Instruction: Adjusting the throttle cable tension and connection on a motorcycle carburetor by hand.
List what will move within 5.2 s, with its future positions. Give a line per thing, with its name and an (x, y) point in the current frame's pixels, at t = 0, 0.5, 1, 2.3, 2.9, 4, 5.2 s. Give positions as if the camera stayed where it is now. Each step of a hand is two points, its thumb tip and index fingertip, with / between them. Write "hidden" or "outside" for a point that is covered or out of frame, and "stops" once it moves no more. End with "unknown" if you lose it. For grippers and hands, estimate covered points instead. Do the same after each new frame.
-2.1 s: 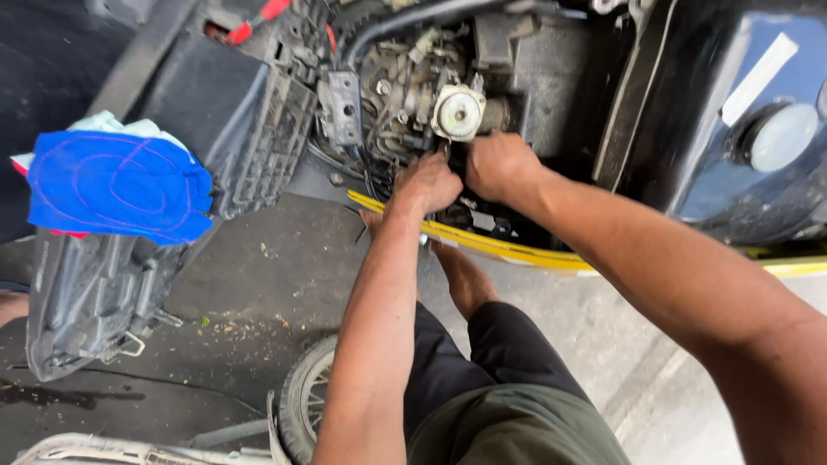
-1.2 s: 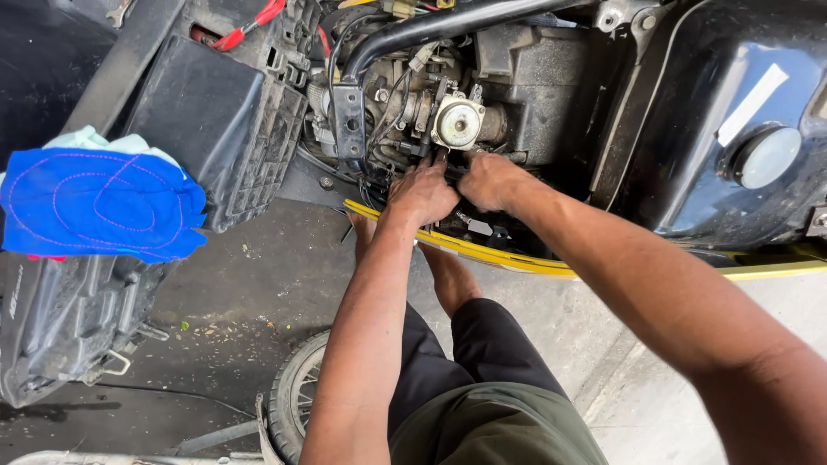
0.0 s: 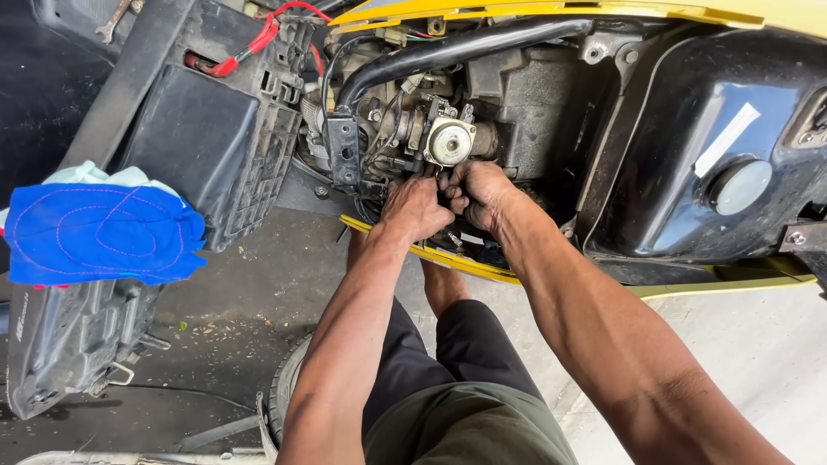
left hand: (442, 216)/(444, 197) (438, 219)/(436, 186) (442, 206)/(446, 187) (447, 207)/(454, 201) (408, 207)/(415, 192) (429, 176)/(433, 167) (436, 185)/(435, 171)
right hand: (444, 186)/(450, 174) (447, 192)/(446, 189) (449, 186)/(448, 186) (448, 187)/(442, 190) (536, 391)/(501, 363) (579, 373)/(557, 359) (584, 371)/(567, 357)

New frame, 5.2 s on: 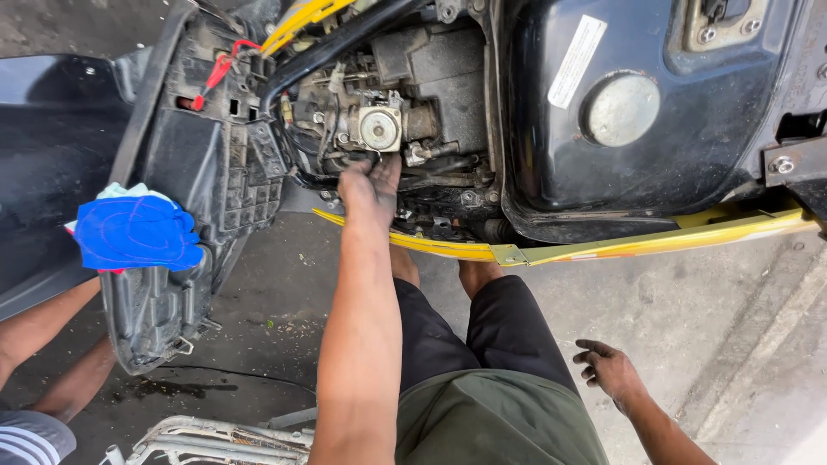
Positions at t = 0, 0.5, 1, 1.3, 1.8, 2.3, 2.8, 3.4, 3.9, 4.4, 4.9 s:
left hand: (372, 169)/(375, 157) (351, 396)/(349, 394) (349, 456)/outside (380, 443)/(373, 428) (356, 405)/(354, 398) (293, 463)/(291, 432) (256, 456)/(248, 443) (214, 406)/(220, 393) (221, 359)/(226, 340) (217, 351)/(225, 333) (352, 215)/(344, 181)
right hand: (589, 360)/(575, 346) (607, 373)/(592, 355) (631, 384)/(612, 358) (676, 370)/(660, 342) (668, 386)/(653, 359) (606, 201)/(644, 132) (572, 146)/(608, 100) (570, 142)/(625, 69) (568, 149)/(623, 80) (575, 136)/(631, 60) (571, 139)/(631, 64)

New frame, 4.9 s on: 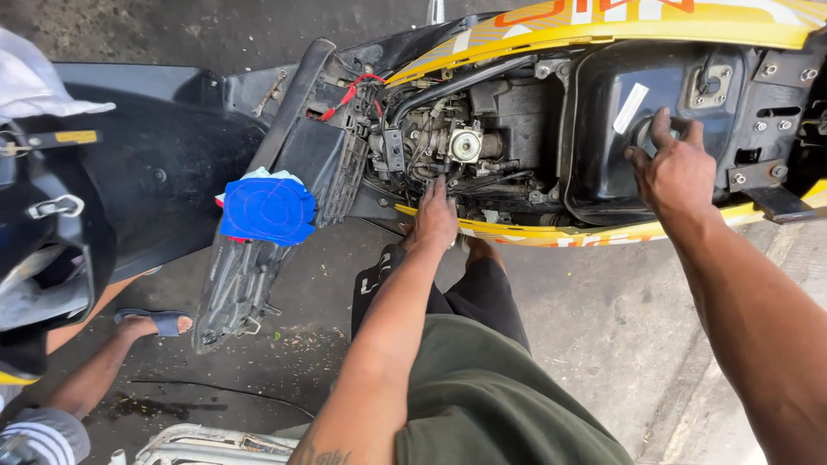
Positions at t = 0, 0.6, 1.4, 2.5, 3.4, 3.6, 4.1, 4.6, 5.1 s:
left hand: (448, 202)/(441, 178) (470, 194)/(468, 183) (444, 168)/(439, 163) (424, 171)/(433, 174) (455, 191)/(451, 181) (457, 186)/(458, 182) (449, 193)/(441, 186) (444, 186)/(438, 181) (444, 183)/(437, 178)
right hand: (627, 148)/(662, 107) (626, 151)/(658, 111) (622, 150)/(652, 106) (460, 186)/(460, 178) (455, 173)/(453, 177) (463, 169)/(460, 171) (450, 176)/(458, 176) (456, 171)/(452, 175) (447, 171)/(448, 165)

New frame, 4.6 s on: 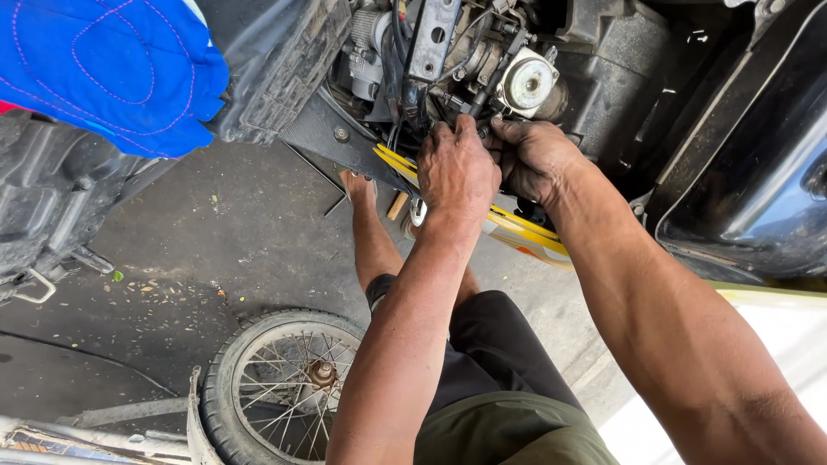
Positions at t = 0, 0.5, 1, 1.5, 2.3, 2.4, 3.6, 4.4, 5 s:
black throttle cable: (485, 129) (477, 121) (475, 113) (475, 109) (477, 111) (478, 111) (497, 119) (493, 112) (491, 111)
left hand: (474, 142)/(465, 130) (473, 136)/(462, 124) (474, 135)/(465, 124) (473, 123)/(469, 111) (475, 114)/(465, 102) (478, 113)/(466, 99) (487, 113)/(487, 109) (482, 105)/(475, 95) (470, 112)/(468, 90)
right hand: (490, 124)/(481, 128) (478, 119)/(476, 111) (474, 115)/(476, 113) (468, 110)/(474, 106) (478, 112)/(486, 108) (479, 115)/(486, 109) (705, 162)/(713, 150) (714, 166)/(715, 163) (716, 165)/(714, 162)

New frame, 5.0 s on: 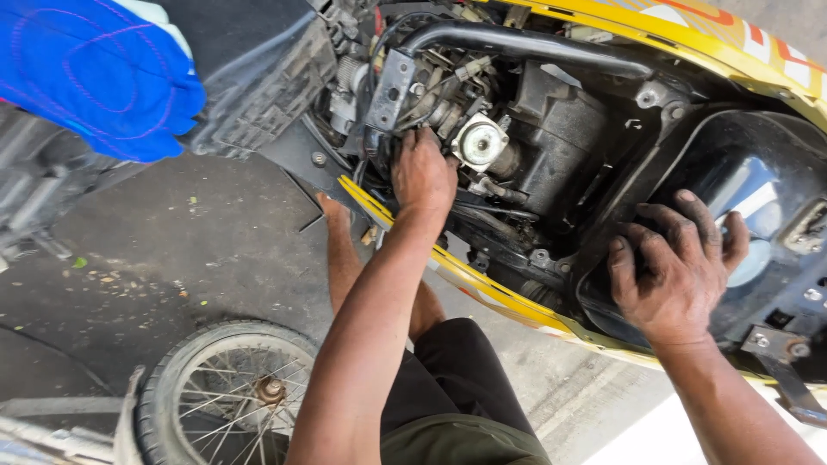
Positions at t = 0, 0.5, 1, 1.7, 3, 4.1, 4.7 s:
left hand: (433, 159)/(434, 139) (445, 150)/(446, 144) (448, 149)/(448, 142) (440, 152)/(433, 134) (450, 160)/(430, 144) (452, 166)/(444, 157) (448, 157)/(447, 144)

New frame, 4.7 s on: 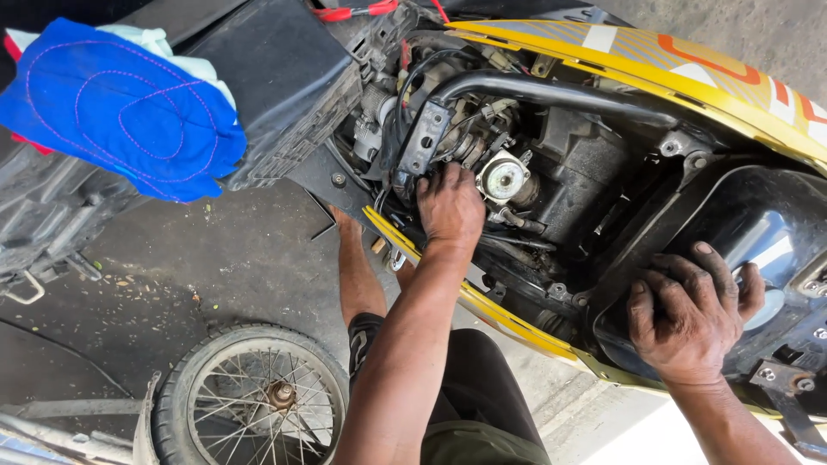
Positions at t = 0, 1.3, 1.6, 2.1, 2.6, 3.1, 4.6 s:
black throttle cable: (477, 191) (469, 190) (466, 201) (458, 196) stops
left hand: (469, 188)/(468, 175) (473, 194)/(459, 178) (450, 205)/(458, 181) (440, 199)/(455, 178) (436, 201)/(455, 181) stops
right hand: (643, 283)/(641, 285) (642, 283)/(641, 284) (632, 285)/(632, 273) (454, 217)/(459, 194) (436, 212)/(446, 194) (441, 212)/(445, 197) (450, 213)/(452, 201)

